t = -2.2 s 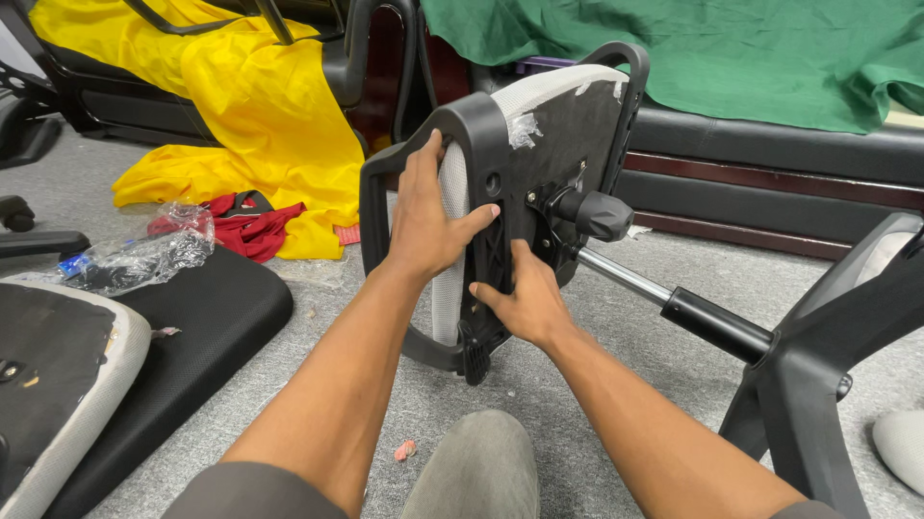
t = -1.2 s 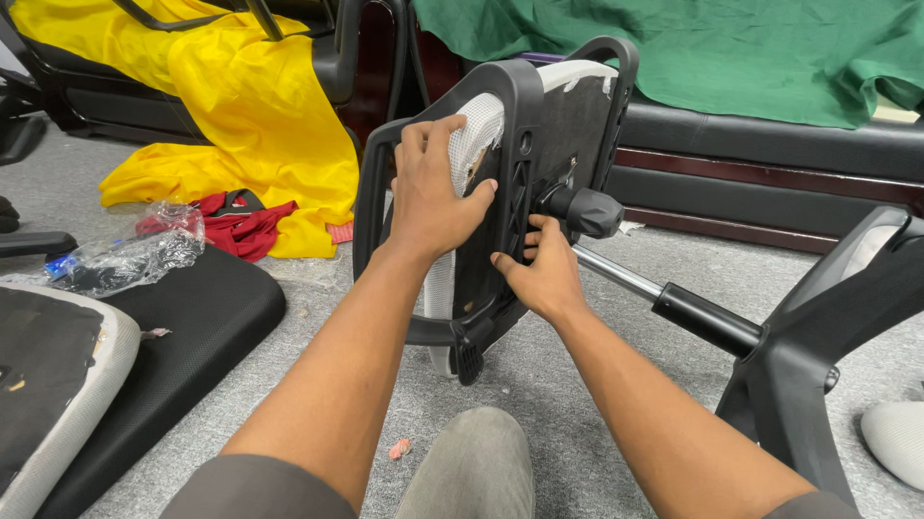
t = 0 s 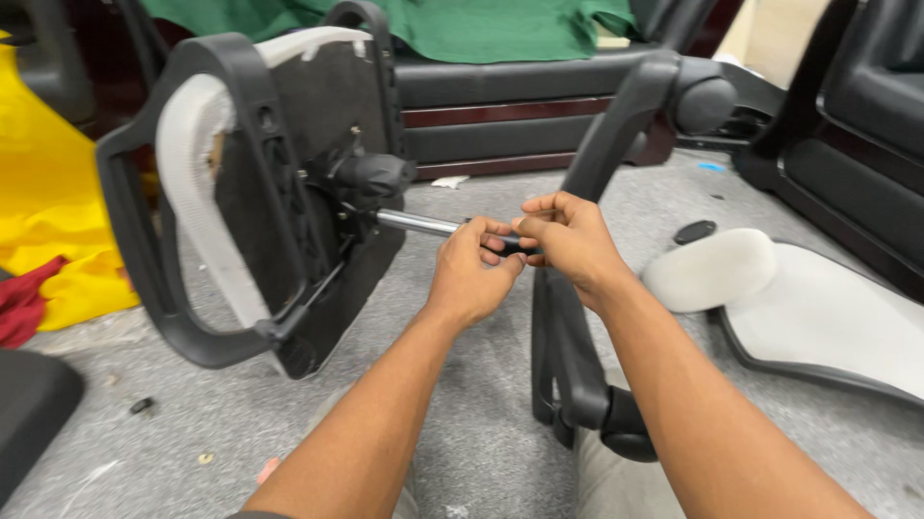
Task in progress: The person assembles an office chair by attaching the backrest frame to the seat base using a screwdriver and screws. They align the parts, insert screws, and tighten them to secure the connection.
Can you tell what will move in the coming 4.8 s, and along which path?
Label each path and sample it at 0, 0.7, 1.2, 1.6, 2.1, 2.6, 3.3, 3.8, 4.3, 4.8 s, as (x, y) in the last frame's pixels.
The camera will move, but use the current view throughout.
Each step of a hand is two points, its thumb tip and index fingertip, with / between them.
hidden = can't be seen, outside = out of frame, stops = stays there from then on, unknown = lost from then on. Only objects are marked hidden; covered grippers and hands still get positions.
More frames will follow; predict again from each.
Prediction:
black-handled screwdriver: hidden (711, 446) (711, 446) (711, 446) (711, 446) (711, 446) (711, 446) (716, 431) (712, 396) (725, 348)
small brass screw: hidden hidden hidden hidden hidden (657, 349) (664, 319) (661, 317) (660, 316) (646, 287)
left hand: (520, 261)/(505, 235) (670, 293)/(661, 274) (682, 336)/(667, 313) (674, 340)/(664, 316) (676, 341)/(664, 316) (660, 341)/(662, 318) (658, 329)/(663, 323) (649, 324)/(662, 320) (649, 324)/(660, 319) (659, 308)/(661, 309)
right hand: (520, 222)/(524, 212) (692, 302)/(691, 298) (708, 352)/(705, 348) (682, 384)/(673, 370) (661, 403)/(657, 395) (669, 356)/(662, 354) (678, 404)/(690, 406) (704, 445)/(728, 440) (706, 408)/(710, 420) (705, 351)/(699, 355)

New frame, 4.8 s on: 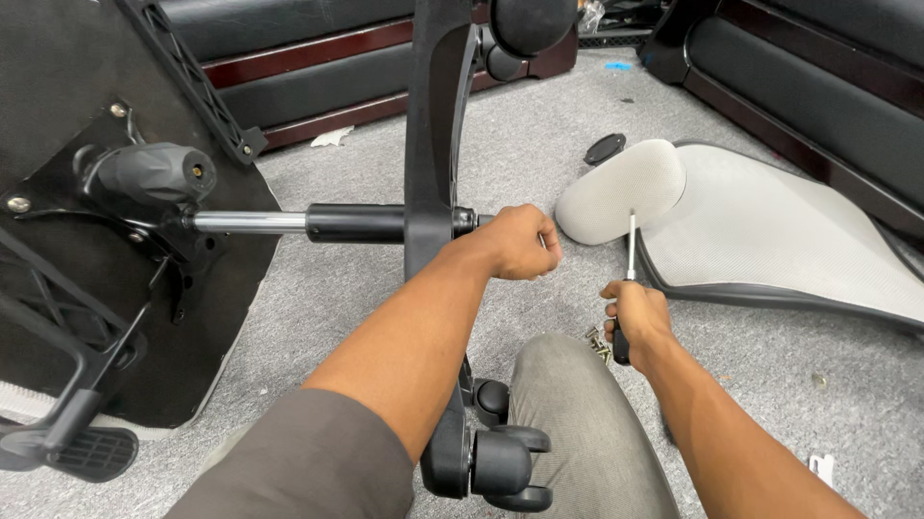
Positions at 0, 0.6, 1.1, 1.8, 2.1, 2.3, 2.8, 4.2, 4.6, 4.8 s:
black plastic armrest: (61, 332) (61, 332) (61, 332) (61, 332) (61, 332) outside outside outside outside outside
black-handled screwdriver: (628, 288) (531, 233) (349, 185) (198, 238) (207, 279) (206, 285) (199, 320) (173, 319) stops
small brass screw: (524, 244) (474, 205) (304, 202) (174, 263) (169, 297) (168, 302) (161, 324) hidden hidden hidden
left hand: (548, 262)/(552, 262) (484, 214)/(483, 206) (321, 194)/(334, 199) (3, 313)/(30, 323) outside/(4, 357) (37, 384)/(34, 416) (92, 357)/(109, 373) (85, 370)/(108, 373) (76, 372)/(94, 378) (78, 372)/(95, 384)
right hand: (612, 293)/(607, 298) (490, 243)/(509, 251) (331, 212)/(341, 208) (193, 255)/(198, 257) (198, 291)/(198, 293) (194, 296)/(194, 299) (178, 323)/(185, 317) (161, 322)/(172, 315) (160, 318)/(166, 322) (163, 315)/(166, 322)

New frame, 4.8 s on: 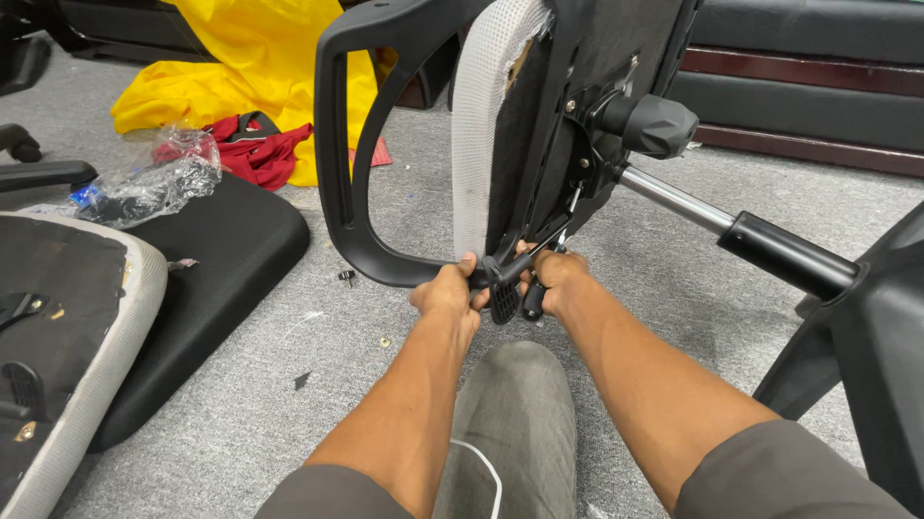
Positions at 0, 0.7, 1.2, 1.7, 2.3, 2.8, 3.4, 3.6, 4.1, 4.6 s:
black plastic armrest: (436, 124) (443, 127) (437, 122) (432, 121) (418, 124) (415, 120) (403, 117) (407, 121) stops
black-handled screwdriver: (554, 254) (554, 258) (540, 271) (540, 269) (538, 260) (537, 258) (547, 288) (561, 298) stops
left hand: (468, 255)/(464, 269) (458, 259)/(461, 269) (449, 251)/(452, 263) (476, 259)/(413, 246) (508, 259)/(463, 185) (497, 270)/(452, 197) (467, 209)/(448, 192) (493, 260)/(456, 184) (495, 263)/(459, 195) (492, 264)/(454, 195)
right hand: (523, 243)/(522, 249) (524, 249)/(519, 250) (511, 246)/(509, 260) (510, 243)/(512, 255) (506, 246)/(506, 252) (503, 243)/(506, 255) (543, 324)/(546, 299) (574, 324)/(575, 310) (575, 326)/(572, 314) (588, 311)/(590, 301)

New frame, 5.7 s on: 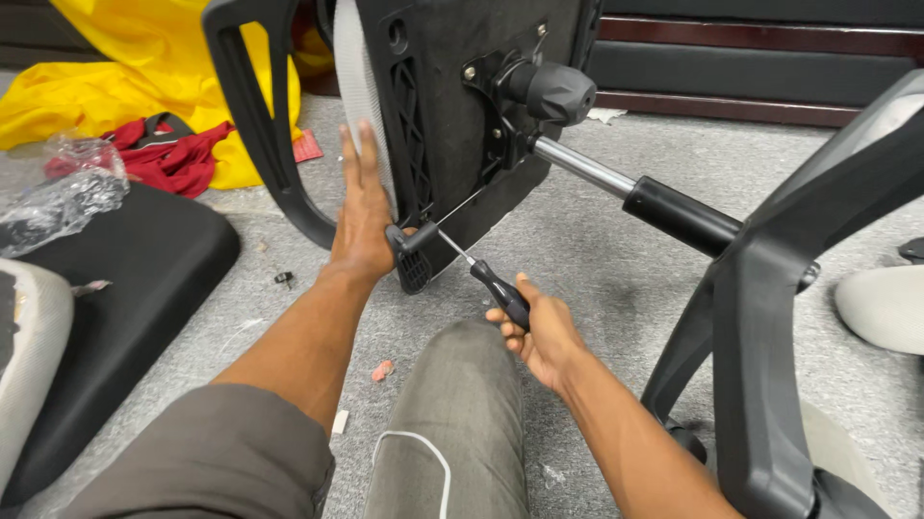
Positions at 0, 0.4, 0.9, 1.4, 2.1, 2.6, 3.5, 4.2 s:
right hand: (516, 281)/(501, 301) (524, 278)/(504, 303) (513, 280)/(496, 299) (511, 287)/(493, 302) (493, 281)/(484, 290) (497, 277)/(496, 272) (496, 286)/(483, 292) (489, 281)/(474, 277)

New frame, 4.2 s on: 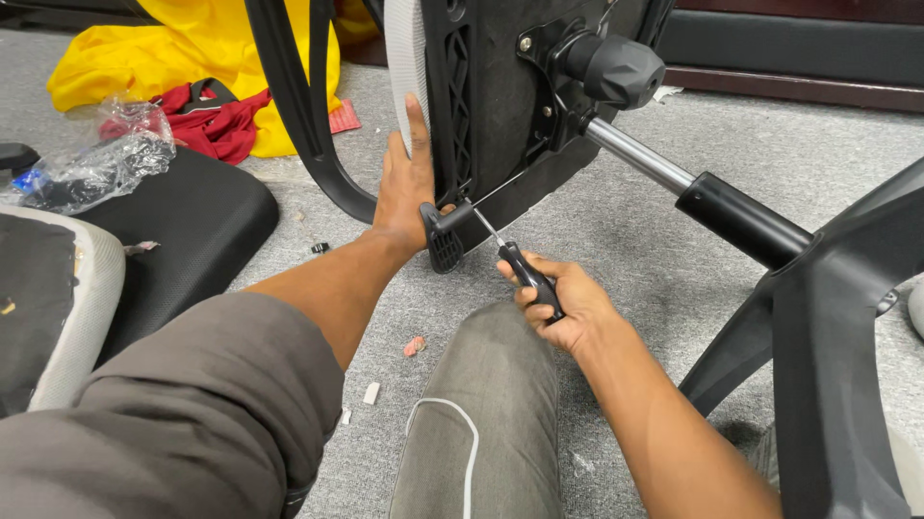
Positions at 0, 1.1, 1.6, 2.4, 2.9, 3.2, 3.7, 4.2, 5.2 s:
black plastic armrest: (368, 79) (385, 64) (388, 67) (376, 66) (379, 71) (373, 73) stops
black-handled screwdriver: (510, 252) (512, 247) (507, 248) (527, 239) (518, 247) (515, 248) (516, 249) (526, 261) (588, 341)
small brass screw: (468, 200) (468, 200) (468, 200) (468, 200) (468, 200) (468, 200) (468, 200) (473, 205) (563, 292)
left hand: (449, 211)/(405, 102) outside (448, 37)/outside (434, 41)/outside (439, 46)/outside (434, 49)/outside (434, 49)/outside (433, 43)/outside (432, 44)/outside
right hand: (532, 259)/(516, 254) (521, 266)/(525, 242) (520, 269)/(523, 245) (540, 260)/(541, 241) (538, 272)/(541, 261) (530, 266)/(529, 254) (533, 276)/(540, 264) (554, 273)/(535, 280) (592, 369)/(605, 348)

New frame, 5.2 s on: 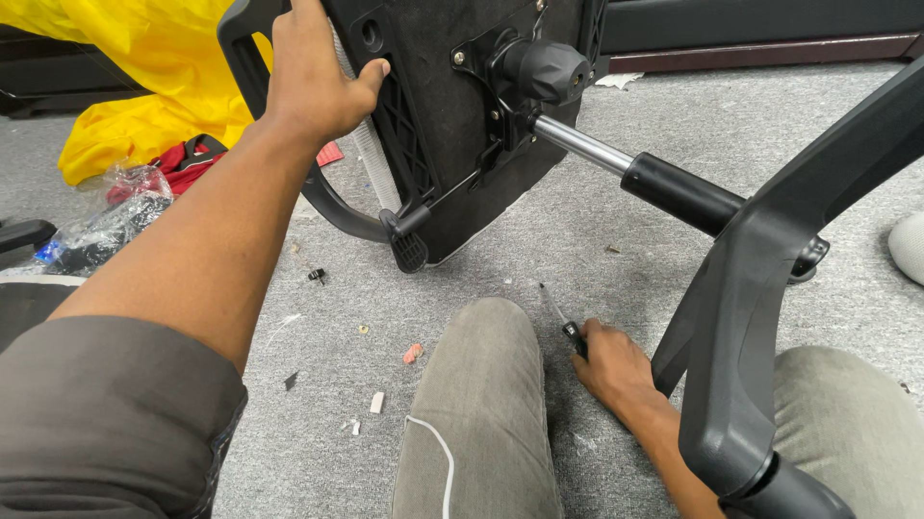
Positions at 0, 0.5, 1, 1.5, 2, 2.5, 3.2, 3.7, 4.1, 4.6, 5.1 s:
black plastic armrest: (325, 104) (325, 106) (327, 107) (343, 102) (366, 70) (365, 80) (380, 120) stops
left hand: (376, 71)/outside (373, 74)/outside (372, 68)/outside (385, 65)/outside (425, 23)/outside (424, 35)/outside (729, 190)/(724, 177) (902, 318)/(911, 311) (895, 320)/(897, 311) (884, 319)/(885, 309) (885, 318)/(884, 310)
right hand: (575, 357)/(587, 336) (576, 358)/(585, 339) (578, 354)/(577, 333) (651, 331)/(641, 325) (659, 340)/(651, 331) (694, 335)/(683, 324) (869, 344)/(861, 336) outside (910, 453)/(915, 446) (875, 435)/(883, 430) (887, 424)/(890, 410)

